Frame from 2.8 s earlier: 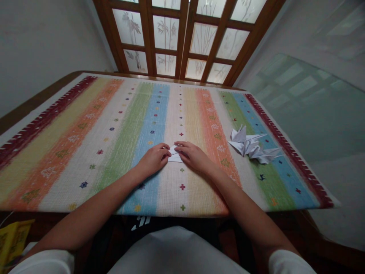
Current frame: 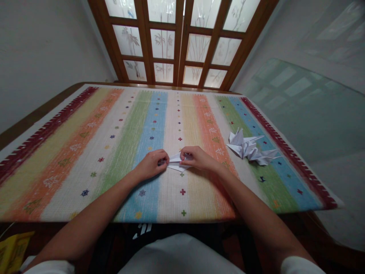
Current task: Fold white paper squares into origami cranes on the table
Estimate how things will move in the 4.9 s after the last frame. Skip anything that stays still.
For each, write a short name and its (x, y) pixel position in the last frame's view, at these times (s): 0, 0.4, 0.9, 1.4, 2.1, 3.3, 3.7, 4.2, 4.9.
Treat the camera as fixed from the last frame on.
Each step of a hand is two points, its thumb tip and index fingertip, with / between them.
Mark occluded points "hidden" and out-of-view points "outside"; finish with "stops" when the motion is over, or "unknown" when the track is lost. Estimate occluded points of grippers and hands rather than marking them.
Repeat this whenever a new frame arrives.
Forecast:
left hand: (165, 164)/(167, 166) (168, 163)/(169, 158) (168, 162)/(172, 161) (171, 167)/(171, 167) (171, 169)/(171, 169) (171, 163)/(171, 164) (168, 163)/(171, 164) (169, 163)/(171, 164) (172, 164)/(178, 163)
right hand: (180, 164)/(185, 162) (183, 162)/(180, 156) (177, 161)/(176, 162) (180, 166)/(182, 167) (181, 169)/(182, 168) (182, 161)/(177, 158) stops

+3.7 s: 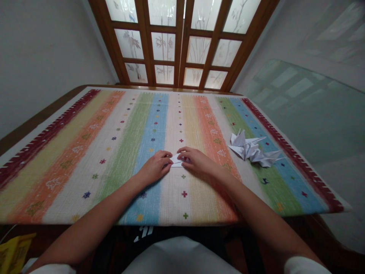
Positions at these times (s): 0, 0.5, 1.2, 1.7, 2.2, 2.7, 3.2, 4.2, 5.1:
white paper origami crane: (177, 161) (177, 163) (180, 160) (182, 160) (185, 160) (180, 155) (175, 152) (173, 154) (172, 150)
left hand: (169, 165)/(173, 166) (170, 164)/(172, 166) (173, 165)/(179, 164) (180, 168)/(180, 166) (179, 169)/(177, 167) (176, 158)/(174, 159) (174, 153)/(172, 153) (172, 152)/(171, 155) (172, 152)/(171, 149)
right hand: (183, 163)/(177, 162) (183, 163)/(178, 163) (182, 163)/(179, 162) (182, 162)/(179, 162) (199, 153)/(199, 155) (178, 162)/(183, 161) (174, 152)/(178, 153) (172, 155)/(175, 155) (175, 154)/(175, 153)

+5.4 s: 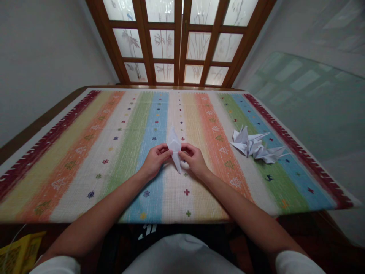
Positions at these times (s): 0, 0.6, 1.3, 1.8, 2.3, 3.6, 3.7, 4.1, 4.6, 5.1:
right hand: (177, 153)/(177, 150) (176, 153)/(175, 151) (176, 155)/(176, 153) (177, 155)/(177, 151) (178, 152)/(183, 148) (179, 157)/(175, 152) (179, 158)/(175, 152) (178, 153)/(176, 153) (177, 155)/(180, 147) (174, 161)/(173, 149)

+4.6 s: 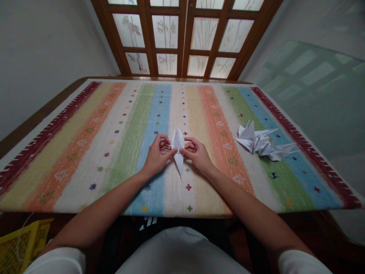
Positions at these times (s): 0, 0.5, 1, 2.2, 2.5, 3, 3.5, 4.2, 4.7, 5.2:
left hand: (177, 150)/(171, 145) (177, 147)/(178, 149) (177, 147)/(176, 148) (182, 153)/(179, 154) (179, 150)/(173, 154) (182, 153)/(177, 153) (178, 151)/(177, 149) (176, 150)/(175, 142) (180, 154)/(172, 143) (183, 163)/(170, 147)
right hand: (179, 150)/(182, 141) (176, 156)/(175, 144) (181, 156)/(175, 153) (178, 155)/(180, 148) (177, 159)/(178, 151) (176, 156)/(181, 152) (179, 155)/(180, 146) (182, 153)/(183, 144) (178, 156)/(180, 143) (186, 147)/(185, 142)

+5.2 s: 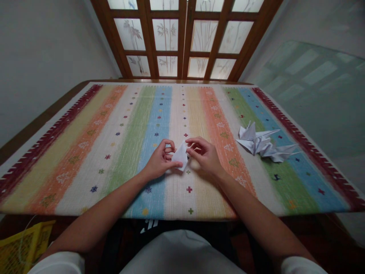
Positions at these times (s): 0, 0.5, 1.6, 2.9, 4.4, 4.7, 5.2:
left hand: (184, 165)/(171, 149) (183, 168)/(182, 150) (184, 167)/(184, 153) (184, 166)/(184, 152) (184, 161)/(169, 158) (184, 160)/(174, 159) (175, 153)/(178, 153)
right hand: (186, 149)/(185, 144) (185, 157)/(188, 151) (186, 152)/(186, 153) (186, 152)/(188, 153) (188, 148)/(184, 150) (182, 156)/(183, 155) (184, 150)/(183, 149)

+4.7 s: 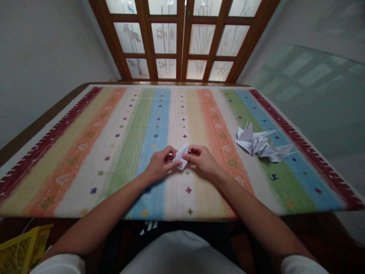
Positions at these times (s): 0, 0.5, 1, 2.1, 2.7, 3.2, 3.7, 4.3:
white paper origami crane: (181, 157) (182, 153) (181, 154) (180, 154) (180, 151) (180, 153) (180, 152) (181, 149)
left hand: (183, 161)/(173, 160) (175, 154)/(177, 154) (179, 155)/(178, 154) (171, 152)/(174, 147) (174, 151)/(165, 152) (177, 153)/(171, 149) (175, 152)/(170, 144) (171, 147)/(163, 144)
right hand: (181, 157)/(183, 156) (183, 151)/(183, 150) (182, 151)/(181, 149) (182, 153)/(183, 148) (185, 149)/(188, 146) (181, 155)/(183, 144) (186, 147)/(187, 142) (191, 144)/(191, 142)

